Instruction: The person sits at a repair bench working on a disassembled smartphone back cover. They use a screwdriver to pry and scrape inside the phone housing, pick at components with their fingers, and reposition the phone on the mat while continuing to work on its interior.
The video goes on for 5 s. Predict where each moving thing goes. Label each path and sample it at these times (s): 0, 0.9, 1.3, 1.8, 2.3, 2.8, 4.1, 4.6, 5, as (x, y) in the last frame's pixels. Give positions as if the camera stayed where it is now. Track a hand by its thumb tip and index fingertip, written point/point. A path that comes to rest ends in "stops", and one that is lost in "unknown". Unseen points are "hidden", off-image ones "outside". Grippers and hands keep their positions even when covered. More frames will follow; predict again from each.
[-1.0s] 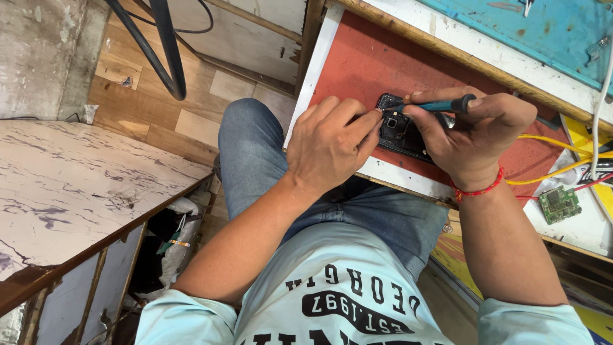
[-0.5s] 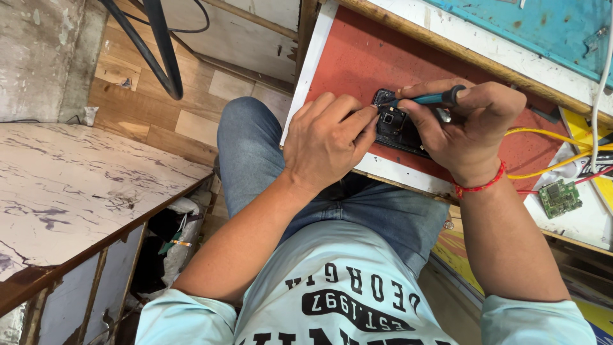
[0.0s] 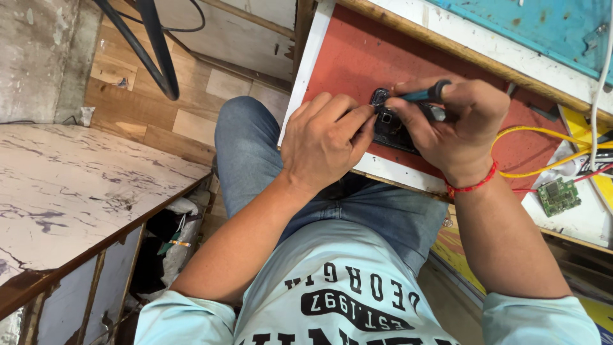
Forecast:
teal precision screwdriver with black cap: (418, 95) (405, 91) (395, 107) (412, 80) (400, 115) (389, 124) (392, 142) (421, 129) (442, 120)
left hand: (373, 123)/(371, 112) (379, 145)/(375, 129) (379, 144)/(374, 131) (375, 144)/(368, 138) (376, 151)/(379, 133) (377, 151)/(368, 138) (371, 141)/(367, 136) (370, 139)/(369, 133) (369, 143)/(370, 132)
right hand: (395, 102)/(456, 94) (397, 103)/(404, 91) (390, 116)/(390, 102) (395, 95)/(406, 88) (393, 126)/(401, 114) (392, 131)/(388, 115) (397, 143)/(377, 119) (425, 115)/(419, 104) (450, 111)/(494, 78)

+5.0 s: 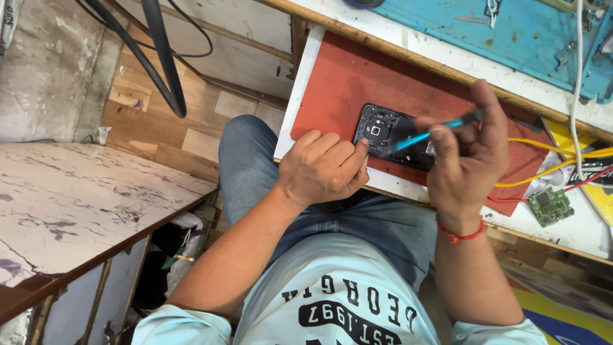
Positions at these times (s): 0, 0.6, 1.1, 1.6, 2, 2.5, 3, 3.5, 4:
teal precision screwdriver with black cap: (431, 133) (422, 139) (425, 141) (422, 141) (418, 142) (422, 139) (416, 140) hidden hidden
right hand: (438, 125)/(478, 93) (418, 135)/(464, 145) (420, 136)/(466, 149) (416, 137)/(462, 148) (408, 141)/(459, 148) (413, 137)/(462, 146) (402, 139)/(450, 148) (372, 122)/(397, 109) (382, 129)/(388, 106)

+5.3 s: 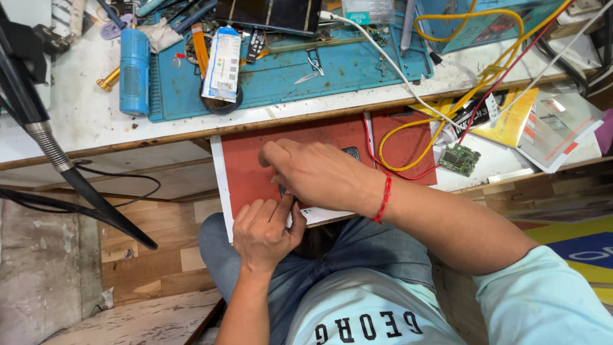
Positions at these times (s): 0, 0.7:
right hand: (277, 177)/(278, 161) (416, 72)/(416, 63)

